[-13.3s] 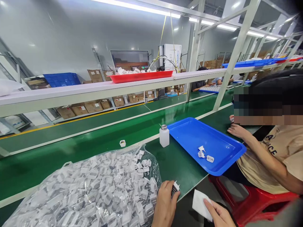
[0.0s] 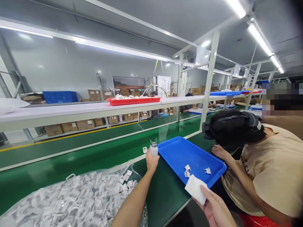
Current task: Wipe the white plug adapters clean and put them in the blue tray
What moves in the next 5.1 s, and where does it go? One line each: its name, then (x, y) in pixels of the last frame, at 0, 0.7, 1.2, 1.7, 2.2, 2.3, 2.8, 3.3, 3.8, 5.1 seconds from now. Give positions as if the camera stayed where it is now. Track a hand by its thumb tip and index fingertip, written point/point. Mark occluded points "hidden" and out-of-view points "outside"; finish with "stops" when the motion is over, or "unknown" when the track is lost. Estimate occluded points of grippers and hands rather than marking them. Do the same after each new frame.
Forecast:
white wiping cloth: (196, 189) (166, 163) (166, 163) (168, 163) (173, 162) (176, 175) (189, 226) (187, 223) (185, 221) (157, 203)
white solvent bottle with metal cap: (154, 151) (149, 150) (149, 147) (152, 148) (160, 156) (156, 153) (153, 158) stops
white plug adapter: hidden hidden hidden hidden hidden hidden hidden (146, 195) (158, 203) (155, 205)
left hand: (157, 149)/(153, 147) (147, 155)/(158, 144) (146, 152)/(160, 141) (149, 153)/(160, 145) (165, 159)/(164, 151) (161, 154)/(159, 149) (152, 166)/(151, 161) (148, 196)/(145, 195) (155, 214)/(155, 201) (152, 212)/(159, 204)
right hand: (200, 183)/(194, 182) (170, 156)/(167, 155) (170, 155)/(167, 154) (171, 154)/(168, 153) (175, 158)/(173, 159) (177, 169)/(175, 175) (190, 218)/(182, 220) unknown

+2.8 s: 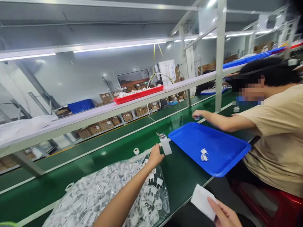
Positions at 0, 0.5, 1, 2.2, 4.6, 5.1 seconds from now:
white wiping cloth: (204, 201) (202, 199) (201, 197) (174, 183) hidden hidden
white plug adapter: hidden (163, 177) (175, 183) (173, 184) hidden hidden
left hand: (166, 153)/(164, 149) (164, 177)/(162, 177) (173, 191)/(172, 181) (170, 190)/(176, 184) unknown

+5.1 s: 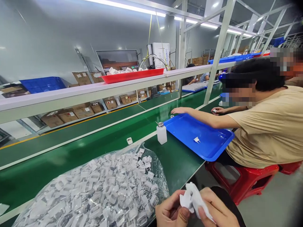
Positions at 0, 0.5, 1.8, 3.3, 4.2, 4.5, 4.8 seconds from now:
white wiping cloth: hidden hidden (197, 186) (206, 194) (218, 196) (222, 196) (199, 195)
white plug adapter: hidden (183, 201) (184, 194) (194, 201) (206, 150) (212, 151) (212, 151)

